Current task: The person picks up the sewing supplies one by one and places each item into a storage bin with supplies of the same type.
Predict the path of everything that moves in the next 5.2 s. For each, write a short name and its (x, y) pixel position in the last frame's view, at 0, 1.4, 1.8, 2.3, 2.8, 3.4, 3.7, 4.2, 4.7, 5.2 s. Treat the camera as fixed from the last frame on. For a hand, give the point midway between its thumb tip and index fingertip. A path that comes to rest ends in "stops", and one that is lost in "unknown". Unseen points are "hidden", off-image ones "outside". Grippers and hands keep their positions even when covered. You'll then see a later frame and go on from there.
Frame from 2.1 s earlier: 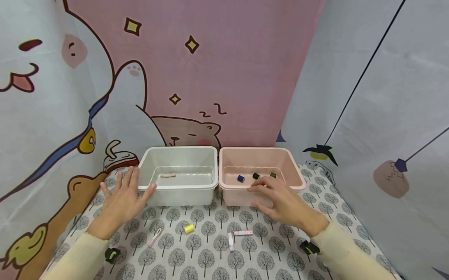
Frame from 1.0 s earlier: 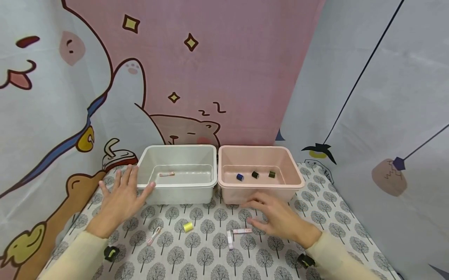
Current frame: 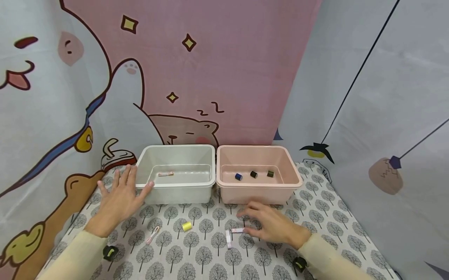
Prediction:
pink and white sewing clip: (241, 230) (241, 230) (241, 230) (240, 230) (240, 230) (239, 228) (238, 226) (236, 221) (234, 218) (231, 214)
right hand: (245, 224) (245, 232) (246, 233) (246, 232) (246, 232) (246, 230) (246, 227) (244, 223) (242, 219) (240, 216)

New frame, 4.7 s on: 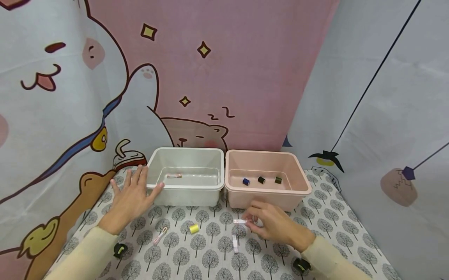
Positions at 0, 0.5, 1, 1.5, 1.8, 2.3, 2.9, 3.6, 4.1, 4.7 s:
pink and white sewing clip: (241, 222) (239, 217) (235, 211) (231, 201) (228, 197) (224, 188) (219, 180) (214, 172) (212, 167) (207, 161)
right hand: (249, 223) (247, 220) (245, 214) (240, 203) (237, 198) (232, 190) (227, 182) (224, 173) (221, 168) (216, 162)

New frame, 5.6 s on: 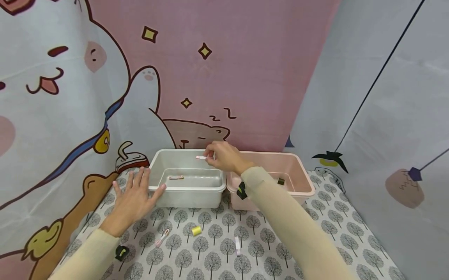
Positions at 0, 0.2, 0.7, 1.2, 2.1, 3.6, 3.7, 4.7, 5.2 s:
pink and white sewing clip: (202, 157) (202, 156) (204, 171) (206, 186) stops
right hand: (211, 158) (210, 157) (208, 156) (208, 157) (212, 164) (226, 192) (226, 193) (231, 209) (235, 219)

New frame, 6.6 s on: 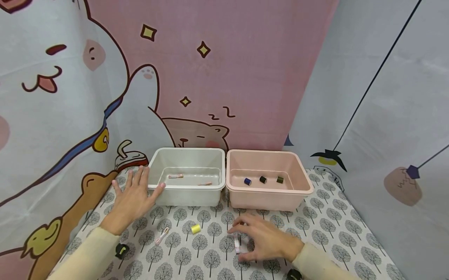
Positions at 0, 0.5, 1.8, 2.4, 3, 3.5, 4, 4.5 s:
white and pale pink sewing clip: (237, 244) (237, 244) (238, 246) (236, 240) (236, 233) (233, 226) (230, 216) (227, 203)
right hand: (237, 247) (236, 248) (238, 248) (237, 243) (238, 234) (235, 227) (231, 219) (228, 205)

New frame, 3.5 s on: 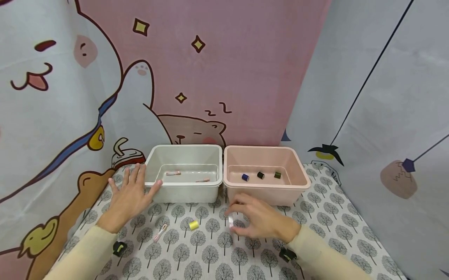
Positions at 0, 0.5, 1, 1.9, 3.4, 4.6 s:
white and pale pink sewing clip: (231, 222) (228, 213) (224, 200) (216, 179) (204, 159) (206, 180)
right hand: (232, 224) (229, 216) (225, 202) (218, 181) (206, 160) (203, 158)

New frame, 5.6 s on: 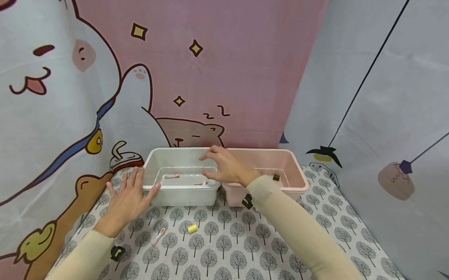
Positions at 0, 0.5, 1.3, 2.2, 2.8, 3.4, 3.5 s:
right hand: (206, 167) (207, 178) (204, 196) (198, 214) (195, 226) (193, 231) (192, 231)

